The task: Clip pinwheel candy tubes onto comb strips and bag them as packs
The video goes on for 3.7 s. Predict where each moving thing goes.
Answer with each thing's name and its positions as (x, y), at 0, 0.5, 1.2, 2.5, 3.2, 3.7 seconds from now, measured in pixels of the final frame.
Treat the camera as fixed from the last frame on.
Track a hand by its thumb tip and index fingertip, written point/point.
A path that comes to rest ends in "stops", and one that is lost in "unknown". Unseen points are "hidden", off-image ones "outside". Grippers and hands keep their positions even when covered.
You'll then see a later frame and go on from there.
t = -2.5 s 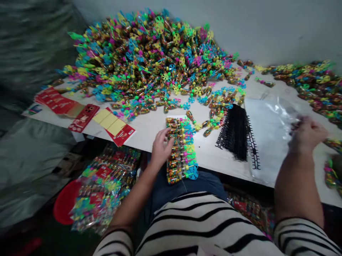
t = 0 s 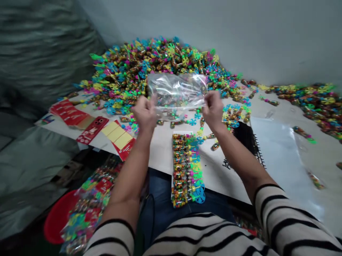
clear plastic bag: (177, 95) (184, 114) (174, 113) (175, 109) (173, 107) (186, 117)
right hand: (205, 104)/(202, 101) (193, 133)/(190, 131) (191, 128)/(194, 126) (189, 128)/(193, 128) (190, 120)/(190, 118) (200, 141)/(200, 140)

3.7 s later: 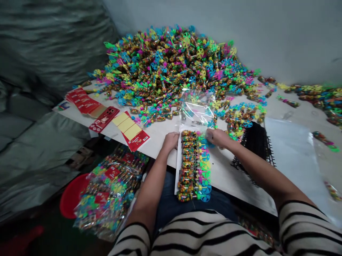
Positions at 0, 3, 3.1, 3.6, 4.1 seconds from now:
comb strip filled with pinwheel candy tubes: (194, 165) (185, 147) (183, 142) (186, 138) (186, 138)
clear plastic bag: (197, 112) (189, 160) (188, 154) (189, 150) (188, 156)
left hand: (181, 134)/(181, 139) (204, 189)/(207, 182) (199, 176)/(197, 167) (185, 172)/(179, 161) (184, 193)/(183, 200)

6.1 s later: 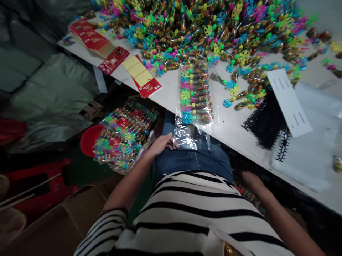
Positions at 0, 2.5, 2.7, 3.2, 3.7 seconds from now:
comb strip filled with pinwheel candy tubes: (195, 94) (202, 108) (198, 105) (207, 103) (207, 103)
clear plastic bag: (194, 105) (198, 109) (194, 106) (203, 105) (203, 105)
strip of red labels with yellow backing: (141, 75) (133, 78) (130, 80) (143, 78) (140, 78)
red label sticker: hidden (149, 91) (145, 93) (159, 93) (160, 103)
left hand: (173, 134)/(175, 145) (144, 92)/(133, 89) (133, 91)/(123, 89) (148, 92)/(151, 94) (153, 91)/(155, 99)
right hand: (236, 174)/(239, 179) (212, 100)/(215, 90) (198, 103)/(197, 96) (164, 101)/(162, 102) (156, 95)/(155, 94)

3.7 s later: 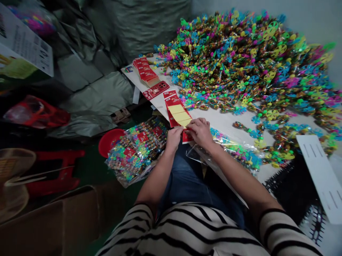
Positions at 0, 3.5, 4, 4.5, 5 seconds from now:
white slotted card: (321, 174) (321, 174) (338, 162) (333, 170) (333, 172)
strip of red labels with yellow backing: (178, 114) (176, 103) stops
red label sticker: (186, 135) outside hidden hidden hidden
right hand: (187, 130)/(185, 127) outside (328, 182)/outside (287, 170)/(302, 173) (293, 172)/(307, 175)

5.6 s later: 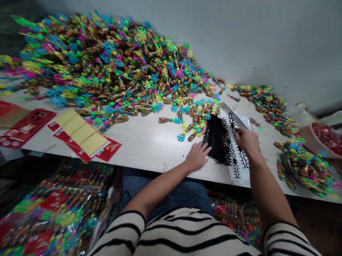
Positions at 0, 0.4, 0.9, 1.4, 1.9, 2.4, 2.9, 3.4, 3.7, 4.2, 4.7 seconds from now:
white slotted card: (234, 117) (221, 119) (222, 111) (225, 114) stops
black comb strip: hidden (207, 135) (201, 127) (157, 134) (158, 127) stops
small red bundle: hidden hidden hidden hidden hidden hidden (196, 130) (197, 119) (194, 120) (228, 130) outside
left hand: (208, 159)/(211, 148) (224, 162)/(220, 142) (196, 143)/(201, 138) (164, 147)/(161, 149) (153, 135)/(149, 134) (193, 129)/(192, 130) (199, 129)/(196, 127) (200, 122)/(198, 121) (201, 121)/(197, 121) (228, 130)/(230, 124) (205, 119)/(201, 117)
right hand: (236, 133)/(234, 132) (216, 129)/(214, 126) (217, 121)/(218, 112) (201, 134)/(201, 132) (211, 120)/(207, 120) (211, 123)/(208, 125) (203, 123)/(206, 123) (206, 117)/(205, 119) (205, 116)/(204, 117) (224, 123)/(224, 128) outside

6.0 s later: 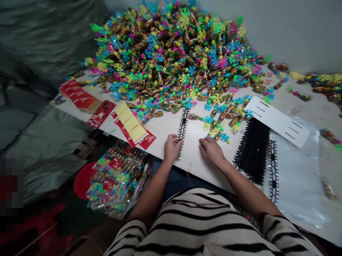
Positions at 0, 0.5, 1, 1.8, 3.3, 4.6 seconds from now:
black comb strip: (182, 132) (189, 125) (188, 134) (186, 127) (200, 139) (195, 129)
candy tube with blue pinwheel and yellow cap: (215, 132) (215, 132) (212, 131) (195, 156) (213, 159) (200, 152)
candy tube with blue pinwheel and green cap: hidden hidden hidden hidden (178, 133) (189, 152)
left hand: (183, 141)/(178, 138) (192, 149)/(190, 146) (189, 145)/(187, 148) (190, 143)/(187, 146) (179, 139)/(180, 142) (189, 155)/(195, 148)
right hand: (203, 146)/(200, 144) (190, 155)/(191, 157) (217, 129)/(211, 128) (194, 157)/(190, 155) (207, 162)/(210, 158) (198, 153)/(198, 155)

